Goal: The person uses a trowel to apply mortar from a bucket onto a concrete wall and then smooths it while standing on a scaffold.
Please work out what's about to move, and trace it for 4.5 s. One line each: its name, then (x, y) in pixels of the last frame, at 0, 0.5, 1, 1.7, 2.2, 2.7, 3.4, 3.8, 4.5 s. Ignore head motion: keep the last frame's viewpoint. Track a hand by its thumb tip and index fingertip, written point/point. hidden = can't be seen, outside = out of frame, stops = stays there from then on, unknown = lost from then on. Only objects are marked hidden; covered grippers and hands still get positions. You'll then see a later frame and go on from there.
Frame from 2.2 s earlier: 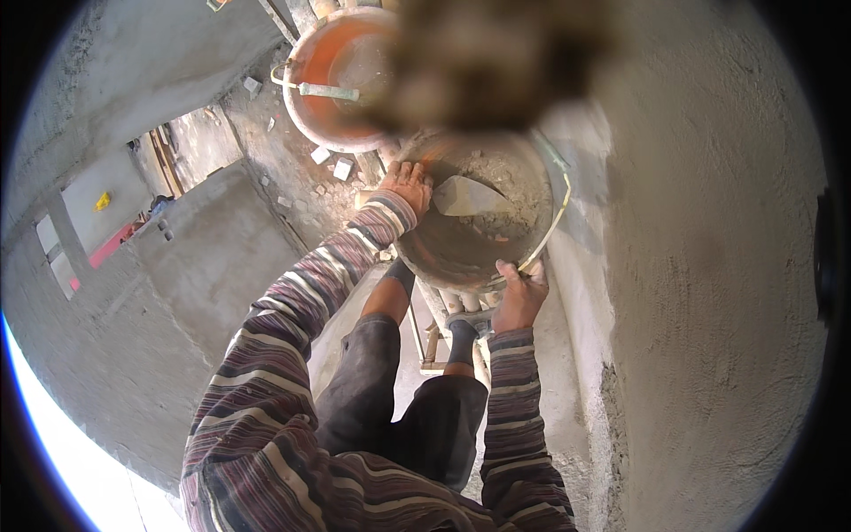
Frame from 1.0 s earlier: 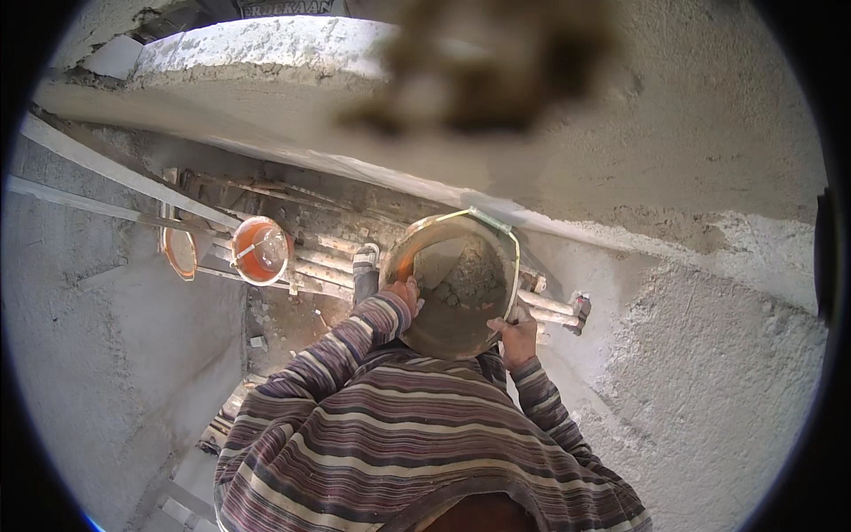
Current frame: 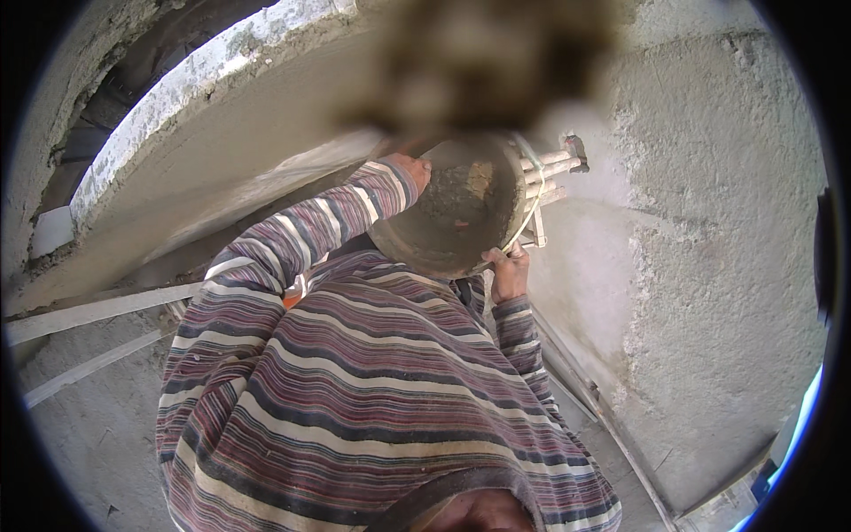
mortar-coated orange bucket: (447, 203) (435, 199) (434, 195) (426, 196) (424, 191) (412, 189) (423, 187) (421, 181) (422, 177)
steel trowel with wooden handle: (445, 160) (423, 177) (427, 221) (410, 204) (421, 215) (401, 168) (417, 142) (417, 201) (418, 196)
left hand: (409, 187)/(420, 169) (398, 206)/(395, 197) (394, 235)/(408, 219) (386, 227)/(385, 216) (385, 227)/(391, 208) (373, 206)/(376, 186) (391, 175)/(400, 143) (384, 218)/(390, 201) (402, 225)/(392, 214)
right hand: (487, 257)/(491, 237) (480, 248)/(484, 233) (480, 246)/(484, 225) (476, 245)/(478, 222) (473, 235)/(476, 212) (467, 230)/(469, 219) (467, 216)/(467, 194) (460, 204)/(469, 173) (468, 211)/(471, 181)

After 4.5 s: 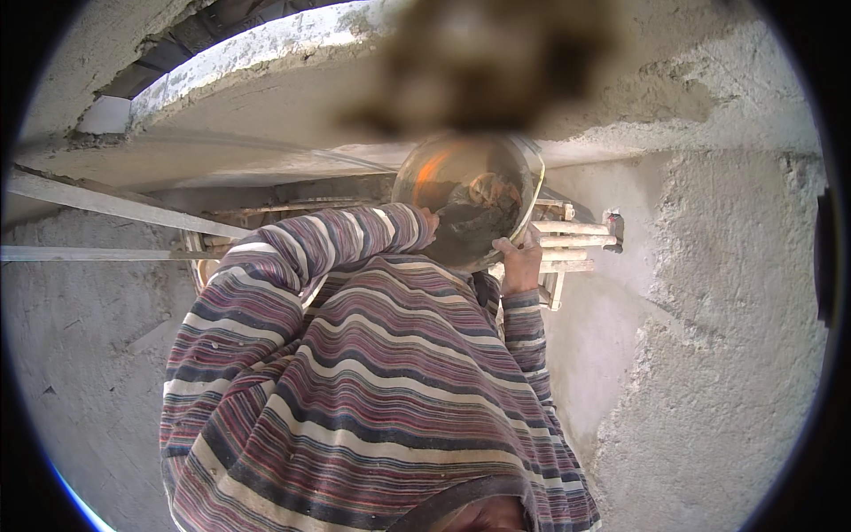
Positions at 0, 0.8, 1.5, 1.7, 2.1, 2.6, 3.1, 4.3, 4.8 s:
mortar-coated orange bucket: (465, 199) (458, 197) (470, 200) (456, 200) (448, 195) (470, 205) (464, 187) (460, 187) (456, 194)
steel trowel with wooden handle: (455, 217) (438, 197) (459, 165) (451, 221) (424, 182) (476, 214) (461, 214) (452, 211) (441, 209)
left hand: (432, 239)/(426, 226) (409, 237)/(408, 213) (438, 208)/(456, 181) (411, 230)/(417, 224) (398, 172)/(400, 160) (461, 209)/(460, 228) (433, 210)/(432, 196) (423, 225)/(417, 216) (418, 218)/(412, 210)
right hand: (497, 244)/(508, 218) (499, 246)/(509, 221) (503, 248)/(515, 222) (500, 248)/(506, 224) (494, 244)/(500, 222) (503, 261)/(511, 244) (505, 242)/(518, 215) (501, 242)/(511, 216) (498, 242)/(506, 221)

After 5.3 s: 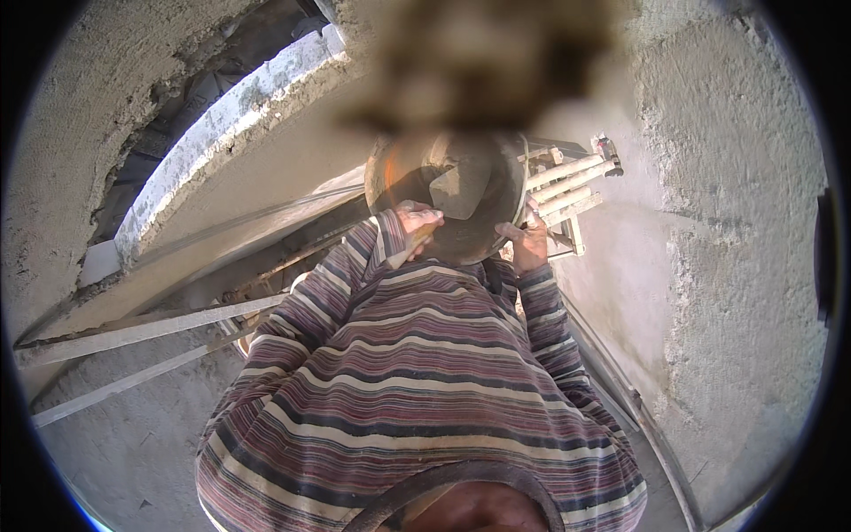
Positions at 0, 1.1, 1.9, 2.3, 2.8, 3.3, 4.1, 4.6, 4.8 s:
mortar-coated orange bucket: (447, 190) (474, 183) (511, 205) (516, 200) (542, 193) (585, 263) (611, 243) (624, 211) (621, 213)
steel trowel with wooden handle: (449, 197) (467, 219) (484, 193) (520, 214) (537, 209) outside (588, 194) (611, 181) (609, 201)
left hand: (438, 213)/(441, 221) (454, 235)/(440, 223) (462, 186)/(457, 176) (489, 231)/(483, 210) (485, 220)/(485, 192) outside (564, 199)/(573, 183) (595, 166)/(621, 149) (576, 168)/(598, 155)
right hand: (504, 228)/(506, 202) (528, 211)/(528, 189) (566, 201)/(577, 195) (577, 232)/(592, 213) (582, 249)/(596, 240) (603, 318)/(623, 305) (664, 269)/(668, 274) (688, 255)/(697, 258) (683, 252)/(698, 237)

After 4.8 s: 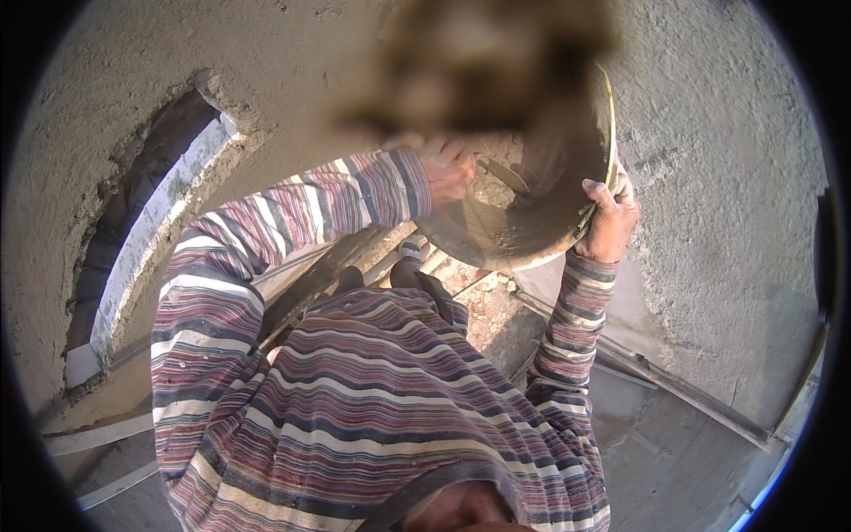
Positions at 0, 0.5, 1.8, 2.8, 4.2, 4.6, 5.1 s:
mortar-coated orange bucket: (512, 176) (483, 161) (492, 194) (517, 253) (498, 247) (508, 250) (512, 228)
steel trowel with wooden handle: (497, 170) (462, 149) (477, 169) (359, 76) (319, 150) (312, 94) (337, 143)
left hand: (456, 155)/(471, 135) (426, 144)/(433, 125) (424, 182)/(421, 159) (352, 87)/(327, 100) (289, 194)/(265, 184) (316, 97)/(303, 117) (320, 163)/(304, 164)
right hand: (586, 183)/(595, 163) (561, 166)/(571, 139) (539, 241)/(553, 226) (548, 288)/(558, 272) (542, 277)/(552, 261) (554, 282)/(563, 266) (558, 259)/(565, 244)

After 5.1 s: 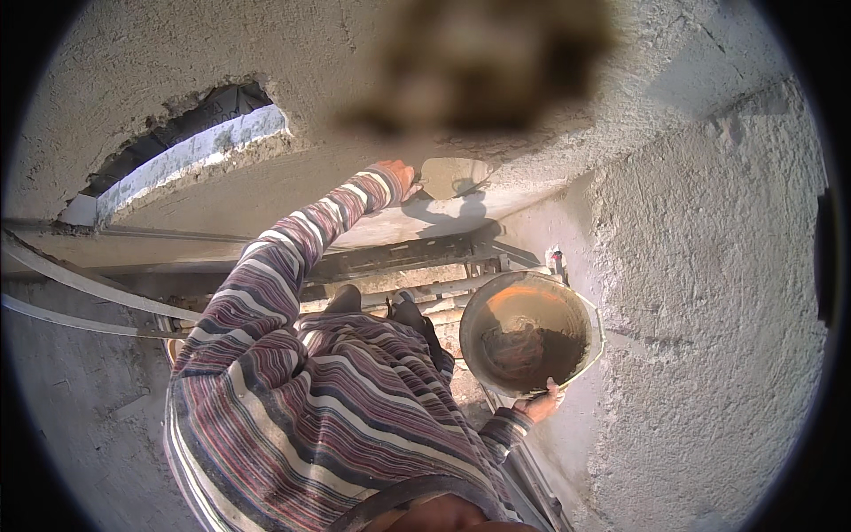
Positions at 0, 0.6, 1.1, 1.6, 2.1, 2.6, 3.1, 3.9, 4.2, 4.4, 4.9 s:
mortar-coated orange bucket: (528, 335) (519, 323) (515, 329) (521, 334) (516, 326) (519, 328) (521, 344) (489, 288) (494, 295) (485, 294) (459, 280)
steel trowel with wooden handle: (443, 178) (455, 127) (529, 280) (479, 177) (493, 141) (611, 218) (469, 153) (483, 254) (483, 252) (476, 272) (465, 275)
left hand: (420, 185)/(405, 175) (428, 120)/(406, 108) (484, 257)/(474, 246) (454, 184)/(445, 177) (470, 140)/(450, 128) (534, 219)/(521, 185) (464, 152)/(437, 161) (436, 282)/(448, 267) (433, 300)/(442, 291) (428, 294)/(437, 282) (430, 303)/(436, 292)
right hand: (549, 380)/(561, 371) (542, 366)/(554, 356) (539, 376)/(552, 365) (545, 375)/(553, 369) (546, 365)/(558, 355) (542, 370)/(556, 360) (542, 383)/(556, 372) (516, 321)/(520, 335) (515, 336)/(519, 352) (514, 337)/(518, 354) (494, 325)/(504, 345)

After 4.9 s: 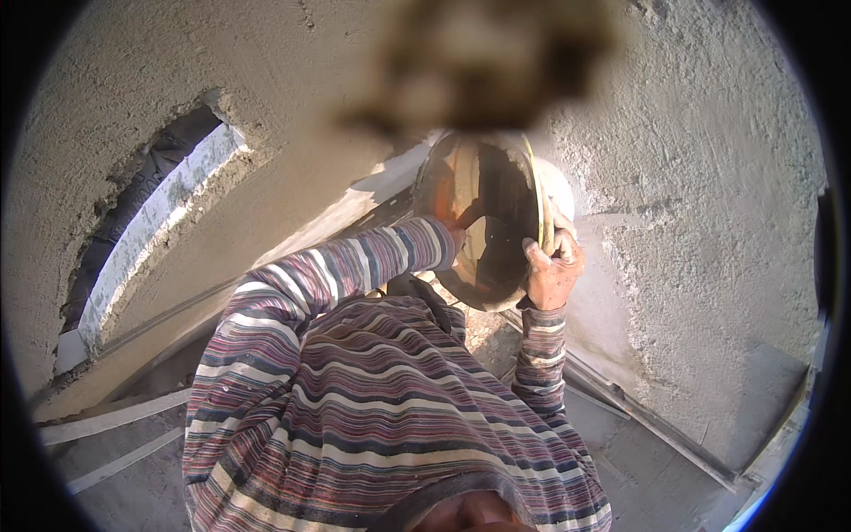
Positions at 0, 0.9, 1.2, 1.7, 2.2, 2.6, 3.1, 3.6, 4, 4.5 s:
mortar-coated orange bucket: (487, 217) (554, 337) (495, 350) (498, 359) hidden hidden hidden hidden hidden hidden
steel trowel with wooden handle: (471, 213) outside (488, 115) (394, 217) (355, 210) (312, 267) (296, 312) (357, 367) (372, 378) (317, 392)
left hand: (450, 252)/(450, 239) outside (452, 126)/(441, 130) (368, 223)/(363, 218) (337, 241)/(328, 228) (308, 270)/(301, 260) (302, 328)/(294, 328) (376, 358)/(374, 363) (388, 369)/(387, 373) (329, 385)/(327, 386)
right hand: (536, 243)/(553, 257) (559, 363)/(565, 361) (486, 366)/(478, 372) (487, 380)/(481, 378) (472, 337)/(477, 345) (424, 318)/(423, 322) (431, 268)/(431, 265) (420, 182)/(421, 182) (361, 216)/(358, 214) (287, 284)/(285, 282)

